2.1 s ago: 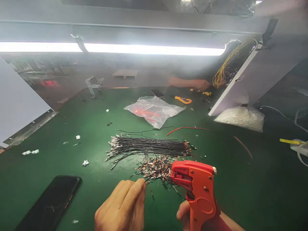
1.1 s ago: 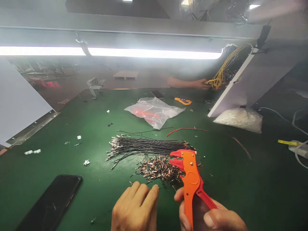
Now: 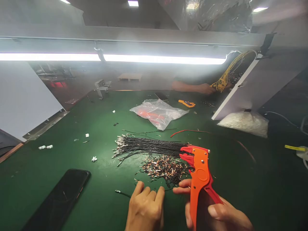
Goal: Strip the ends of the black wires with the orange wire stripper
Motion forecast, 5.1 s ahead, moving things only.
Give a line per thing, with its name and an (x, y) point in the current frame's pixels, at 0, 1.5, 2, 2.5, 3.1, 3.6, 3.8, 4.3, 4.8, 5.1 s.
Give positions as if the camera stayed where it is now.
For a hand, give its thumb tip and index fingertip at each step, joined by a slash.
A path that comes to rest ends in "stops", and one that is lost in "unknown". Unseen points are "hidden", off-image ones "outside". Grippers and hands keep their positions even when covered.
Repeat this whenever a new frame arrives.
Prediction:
orange wire stripper: (201, 175) hidden hidden (196, 173) (189, 182) (194, 185) (195, 183) (202, 176) (194, 184) (193, 182)
single black wire: (129, 196) (130, 199) (131, 202) (129, 211) (139, 180) (120, 173) (123, 201) (148, 205) (165, 176) (168, 184)
left hand: (156, 195)/(163, 190) (158, 197)/(161, 202) (157, 195)/(160, 206) (164, 185)/(166, 199) (160, 176)/(161, 182) (142, 174)/(143, 174) (141, 192)/(144, 186) (166, 199)/(169, 194) (175, 196)/(170, 179) (163, 190)/(166, 182)

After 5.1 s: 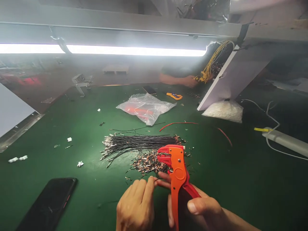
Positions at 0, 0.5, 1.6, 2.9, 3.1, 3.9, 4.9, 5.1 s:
orange wire stripper: (179, 175) (176, 181) (176, 183) (178, 174) (198, 164) (175, 168) (170, 168) (170, 167)
single black wire: (156, 180) (112, 210) (121, 212) (122, 205) (120, 202) (129, 199) (132, 204) (133, 205)
left hand: (151, 187)/(154, 178) (154, 187)/(155, 182) (163, 194)/(164, 190) (159, 190)/(161, 186) (157, 190)/(159, 186) (162, 196)/(166, 196) (165, 202)/(166, 214) (166, 203)/(166, 215)
right hand: (188, 207)/(160, 177) (192, 222)/(160, 193) (186, 218)/(176, 228) (182, 192)/(178, 201) (202, 185)/(183, 182) (178, 178)/(182, 166) (177, 177)/(181, 167) (178, 177)/(180, 166)

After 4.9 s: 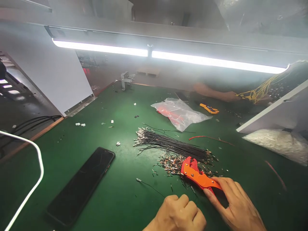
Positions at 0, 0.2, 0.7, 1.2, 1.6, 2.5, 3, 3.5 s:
orange wire stripper: (198, 178) (198, 177) (199, 177) (198, 177) (200, 178) (222, 190) (221, 191) (216, 191)
single black wire: (160, 193) (160, 194) (160, 193) (158, 191) (147, 181) (186, 189) (163, 174) (187, 186)
left hand: (196, 207)/(195, 219) (196, 208)/(195, 220) (194, 207)/(194, 218) (193, 203)/(193, 214) (179, 182)/(183, 183) (189, 193)/(198, 195) (187, 191)/(197, 196) (195, 199)/(198, 198)
right hand: (206, 190)/(210, 182) (208, 190)/(209, 181) (207, 189)/(209, 180) (206, 190)/(210, 177) (207, 193)/(210, 180) (242, 219)/(204, 193) (243, 221)/(204, 197) (235, 216)/(205, 202)

